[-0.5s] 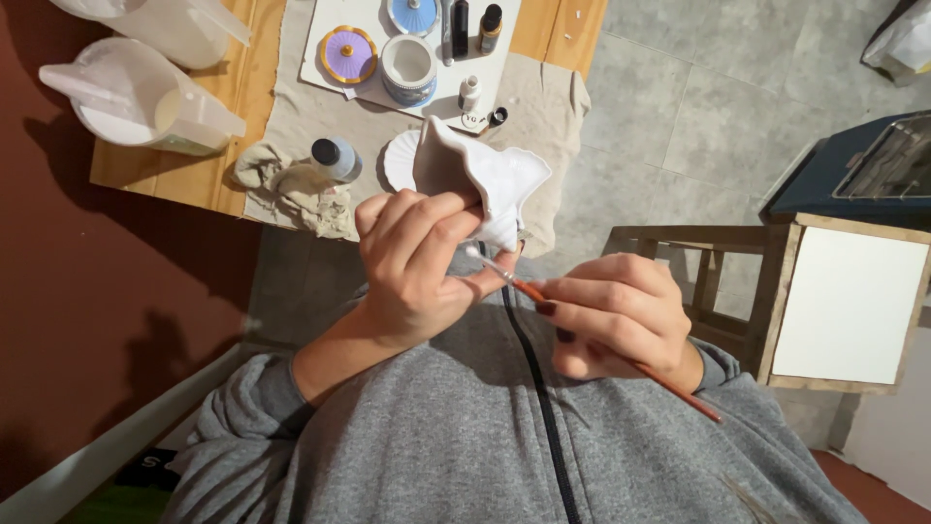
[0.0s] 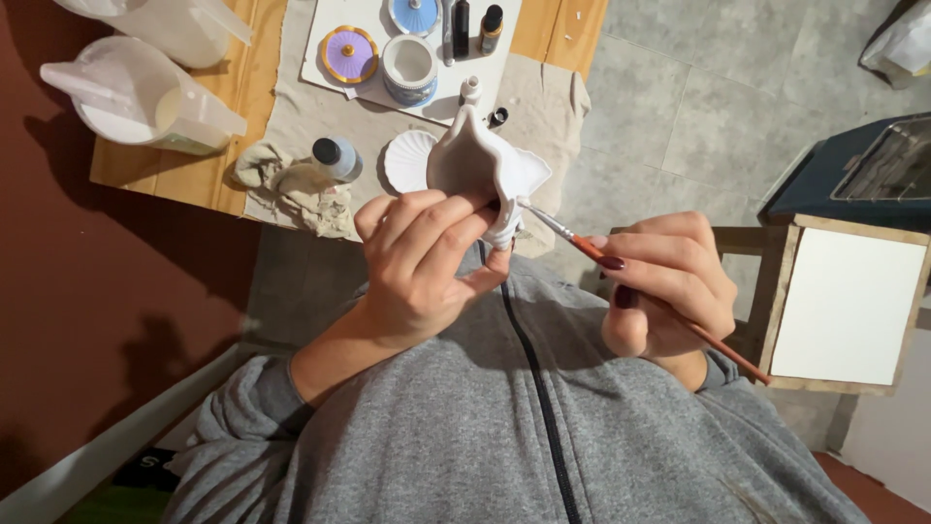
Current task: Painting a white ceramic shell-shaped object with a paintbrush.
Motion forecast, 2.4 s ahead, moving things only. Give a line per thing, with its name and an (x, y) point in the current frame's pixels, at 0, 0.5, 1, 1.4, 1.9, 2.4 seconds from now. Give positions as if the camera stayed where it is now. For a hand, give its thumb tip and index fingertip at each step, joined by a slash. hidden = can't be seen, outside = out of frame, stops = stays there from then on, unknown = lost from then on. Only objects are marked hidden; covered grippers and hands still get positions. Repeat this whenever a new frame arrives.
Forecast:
orange-handled paintbrush: (644, 293) (638, 316) (624, 300) (639, 309) (643, 307) (653, 312)
left hand: (506, 239)/(484, 216) (501, 234)/(487, 216) (470, 216)/(480, 198) (490, 232)/(485, 207) (504, 251)/(480, 211) (498, 257)/(475, 212)
right hand: (622, 288)/(619, 261) (603, 297)/(603, 271) (583, 286)/(593, 260) (597, 300)/(596, 260) (605, 291)/(602, 264) (607, 314)/(608, 269)

